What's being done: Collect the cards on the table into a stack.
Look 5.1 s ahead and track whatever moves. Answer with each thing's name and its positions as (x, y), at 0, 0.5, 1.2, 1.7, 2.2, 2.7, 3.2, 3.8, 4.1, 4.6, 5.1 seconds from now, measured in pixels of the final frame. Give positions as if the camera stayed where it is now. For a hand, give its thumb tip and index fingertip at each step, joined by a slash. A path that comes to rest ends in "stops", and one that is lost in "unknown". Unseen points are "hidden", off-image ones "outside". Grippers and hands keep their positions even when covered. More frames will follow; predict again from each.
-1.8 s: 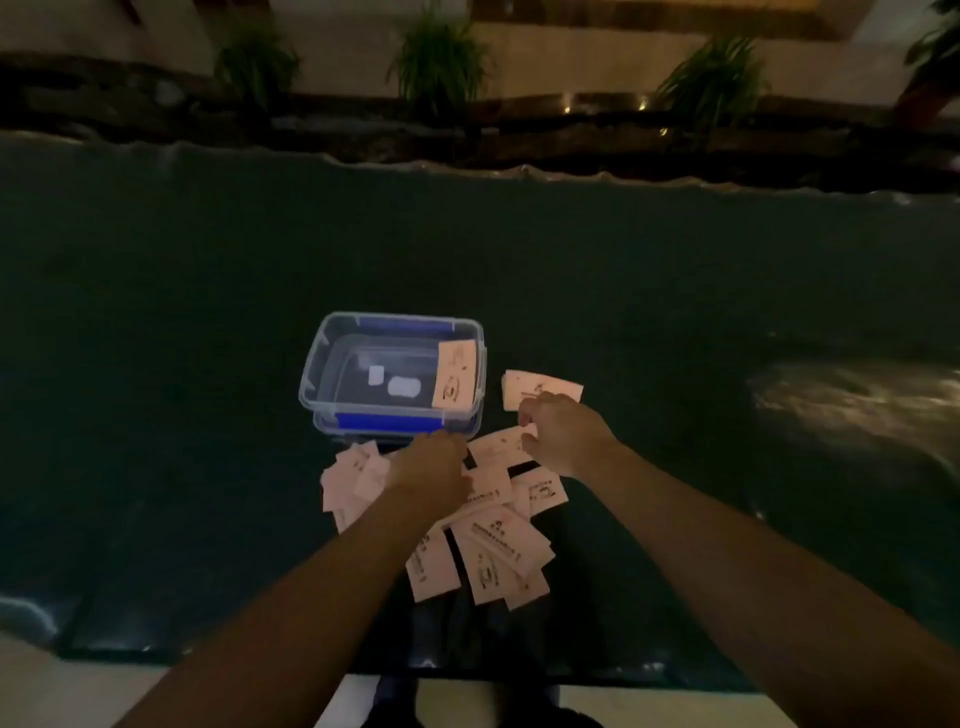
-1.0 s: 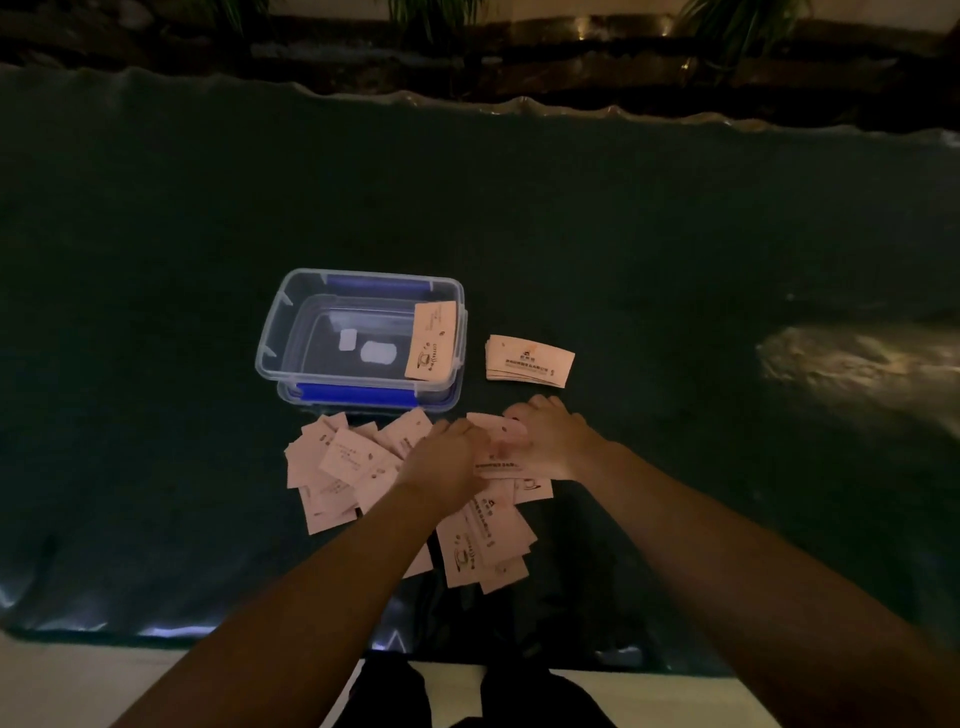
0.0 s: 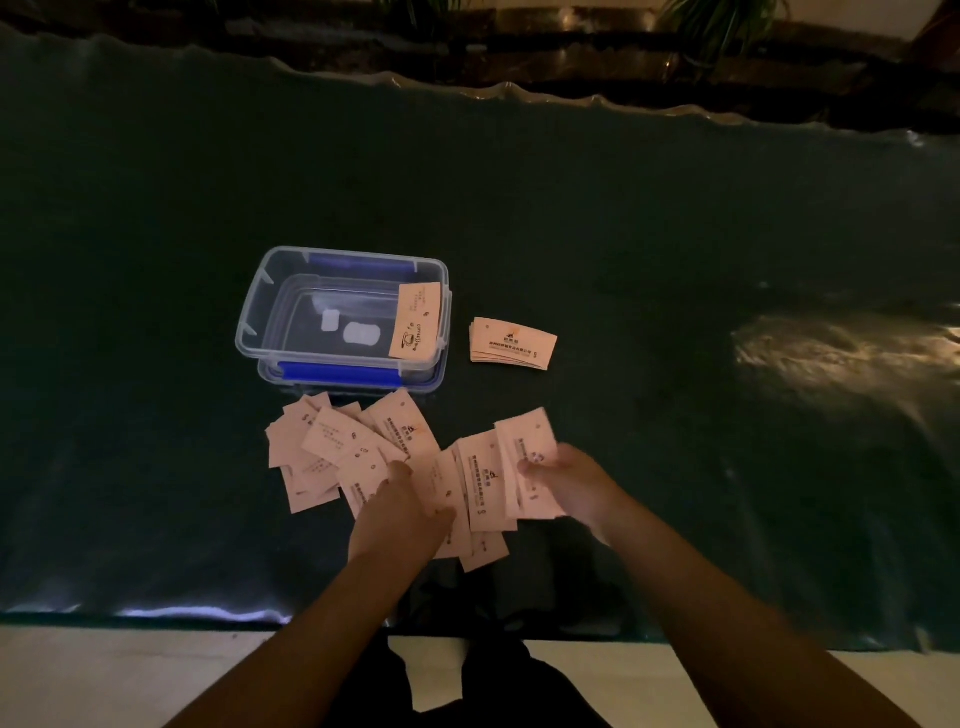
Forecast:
stack of pink cards: (528, 462) (498, 479) (533, 503) (525, 506) (524, 514) (525, 510) (495, 469) (511, 464) (457, 444) (436, 440) (465, 465)
left hand: (448, 511)/(413, 472) (443, 500)/(434, 467) (499, 503)/(508, 499) (503, 525)/(512, 512) (502, 532)/(488, 491) (476, 506)/(468, 445) (443, 478)/(453, 446) (385, 493)/(356, 481) (382, 474)/(376, 465) (410, 453)/(410, 441) (446, 486)/(440, 446)
right hand: (523, 464)/(526, 463) (503, 483)/(514, 463) (534, 502)/(538, 486) (533, 508)/(537, 490) (531, 511)/(534, 497) (526, 509)/(536, 488) (497, 496)/(505, 441) (505, 473)/(505, 445) (447, 445)/(444, 421) (428, 429)/(437, 406) (464, 449)/(461, 451)

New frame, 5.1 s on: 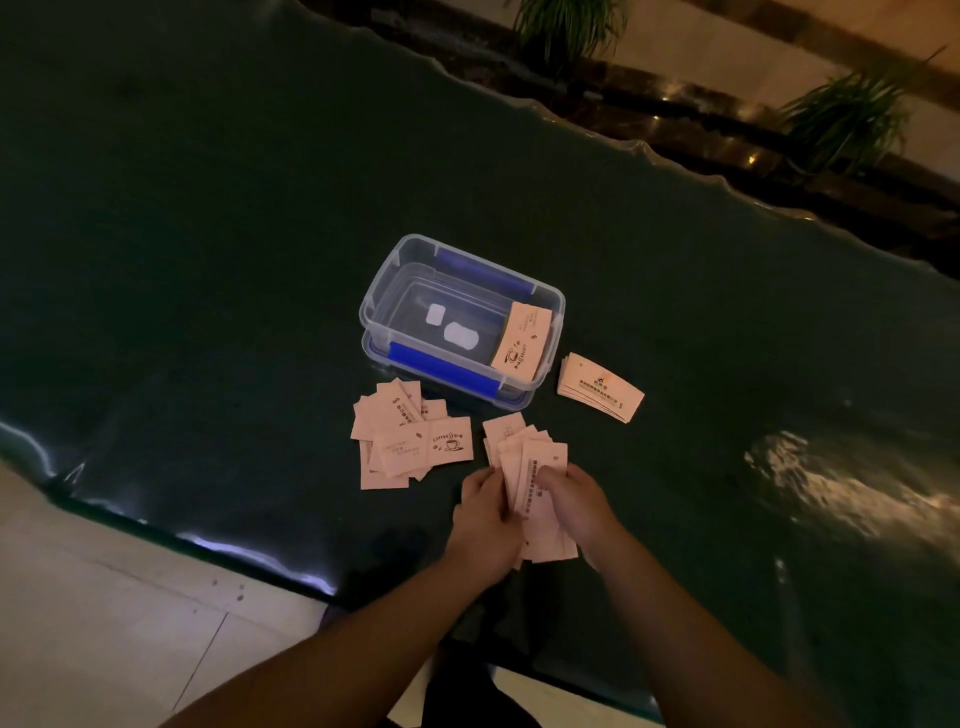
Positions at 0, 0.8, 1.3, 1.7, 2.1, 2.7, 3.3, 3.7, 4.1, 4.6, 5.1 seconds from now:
stack of pink cards: (537, 492) (526, 498) (451, 453) (444, 468) (480, 476) (528, 485) (503, 487) (474, 494) (480, 499) (494, 479) (469, 482)
left hand: (517, 508)/(517, 467) (426, 482)/(388, 437) (384, 437)/(367, 415) (392, 443)/(376, 422) (442, 452)/(389, 417) (418, 471)/(404, 413) (428, 474)/(423, 431) (467, 509)/(436, 466) (469, 505)/(453, 455) (473, 483)/(464, 441) (414, 449)/(411, 395)
right hand: (540, 477)/(533, 477) (538, 484)/(517, 479) (435, 446)/(439, 410) (426, 466)/(449, 436) (474, 465)/(487, 448) (523, 473)/(533, 450) (497, 487)/(501, 455) (454, 494)/(473, 452) (464, 496)/(495, 448) (472, 477)/(496, 428) (477, 461)/(480, 441)

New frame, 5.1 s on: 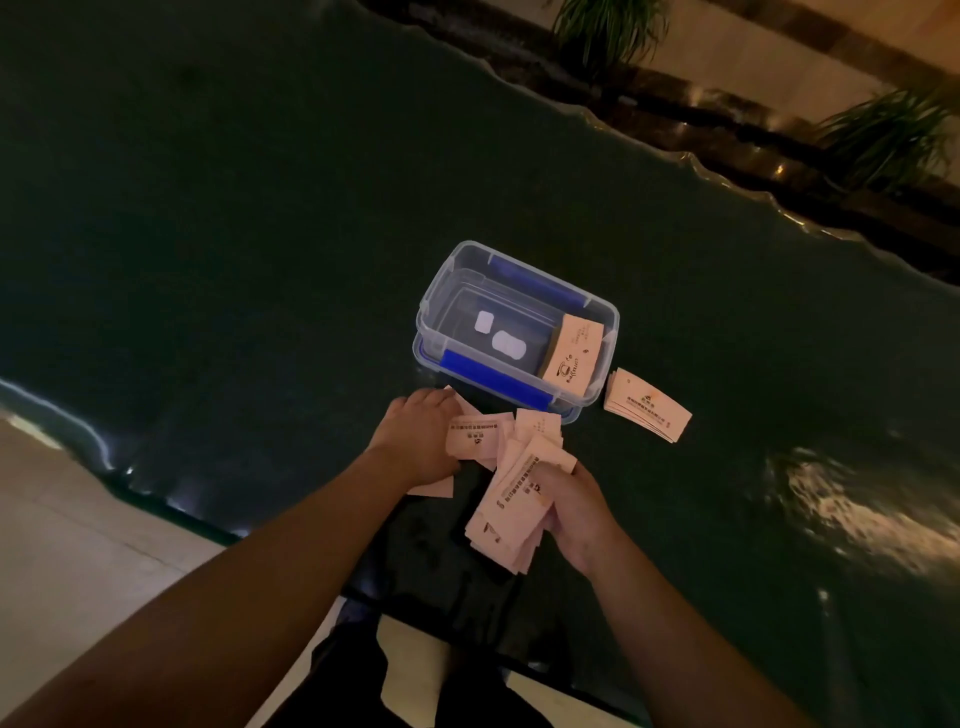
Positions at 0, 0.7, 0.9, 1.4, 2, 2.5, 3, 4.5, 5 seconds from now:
stack of pink cards: (518, 495) (508, 498) (500, 496) (474, 469) (466, 473) (479, 470) (597, 479) (661, 402) (686, 424)
small pile of pink cards: (648, 405) (648, 405) (648, 405) (648, 405) (648, 405) (648, 405) (648, 405) (669, 414) hidden
left hand: (463, 459)/(460, 403) (468, 490)/(450, 464) (438, 488)/(425, 460) (436, 442)/(431, 445) (470, 427)/(474, 453) (491, 442)/(498, 445) (591, 474)/(585, 458) (686, 374)/(610, 386) (710, 420)/(648, 397)
right hand: (528, 475)/(529, 454) (519, 479)/(517, 457) (501, 475)/(511, 452) (484, 441)/(490, 422) (466, 431)/(471, 428) (492, 436)/(487, 421) (644, 487)/(618, 476) (687, 402)/(695, 401) (708, 444)/(702, 434)

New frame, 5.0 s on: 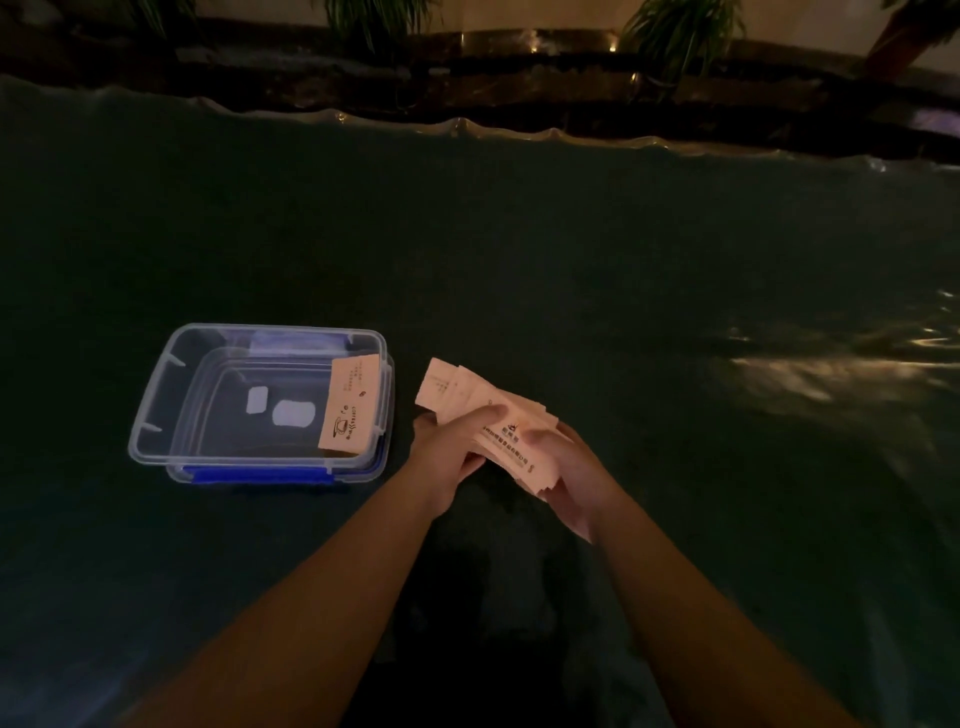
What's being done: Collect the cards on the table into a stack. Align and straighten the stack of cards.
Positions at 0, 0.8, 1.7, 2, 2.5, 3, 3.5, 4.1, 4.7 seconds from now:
stack of pink cards: (495, 426) (503, 478) (473, 492) (467, 491) (454, 502) (452, 489) (453, 490) (452, 493) (450, 514)
left hand: (503, 420)/(455, 410) (519, 530)/(478, 421) (494, 549)/(465, 444) (489, 565)/(442, 425) (477, 568)/(447, 434) (473, 551)/(459, 441) (476, 546)/(460, 447) (464, 549)/(457, 458) (461, 556)/(455, 459)
right hand: (518, 442)/(526, 424) (500, 547)/(494, 460) (462, 544)/(487, 455) (449, 558)/(490, 440) (440, 558)/(477, 448) (456, 548)/(437, 456) (462, 546)/(435, 460) (446, 529)/(467, 441) (440, 482)/(435, 477)

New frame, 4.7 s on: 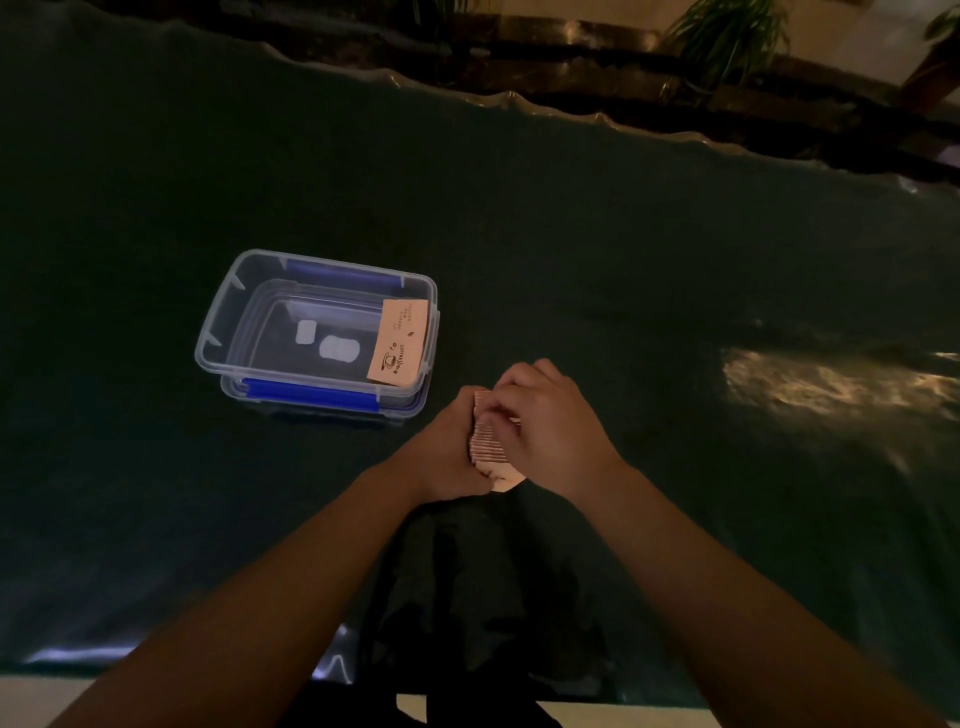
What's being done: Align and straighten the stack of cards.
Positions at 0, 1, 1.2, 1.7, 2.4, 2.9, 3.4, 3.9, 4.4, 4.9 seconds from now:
stack of pink cards: (494, 446) (491, 438) (492, 446) (515, 444) (510, 429) (507, 448) (504, 449) (512, 434) (494, 431) (501, 423)
left hand: (498, 488)/(498, 400) (500, 466)/(487, 393) (505, 456)/(497, 406) (513, 438)/(506, 406) (484, 416)/(481, 400) (504, 427)/(500, 407) (509, 432)/(491, 398) (526, 448)/(491, 387) (519, 494)/(492, 397) (519, 465)/(508, 418)
right hand: (490, 412)/(484, 409) (595, 361)/(574, 349) (562, 387)/(546, 371) (516, 410)/(542, 382) (556, 417)/(571, 416) (538, 421)/(548, 399) (525, 422)/(529, 416) (547, 406)/(539, 400) (503, 479)/(517, 406) (500, 472)/(543, 413)

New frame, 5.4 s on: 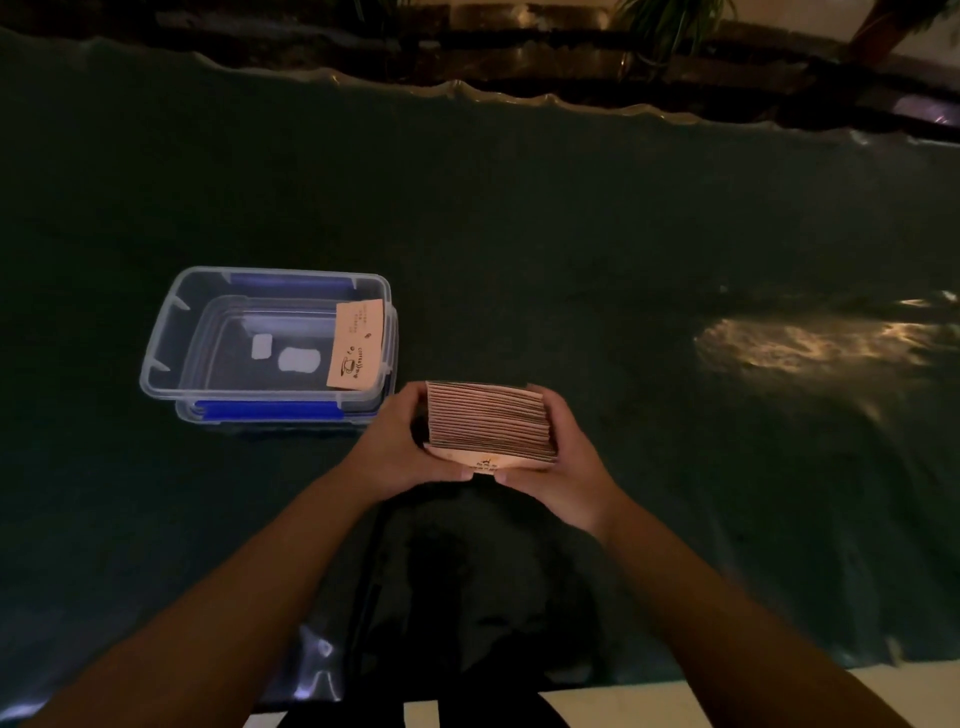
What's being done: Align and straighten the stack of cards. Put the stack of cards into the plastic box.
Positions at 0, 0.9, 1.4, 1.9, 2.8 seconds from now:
stack of pink cards: (489, 426) (484, 441) (485, 445) (443, 374) (257, 329)
left hand: (469, 478)/(447, 394) (467, 482)/(443, 402) (469, 486)/(448, 407) (432, 413)/(423, 344) (255, 305)/(266, 306)
right hand: (500, 484)/(522, 397) (502, 480)/(529, 411) (500, 483)/(526, 415) (458, 454)/(471, 399) (242, 314)/(274, 320)

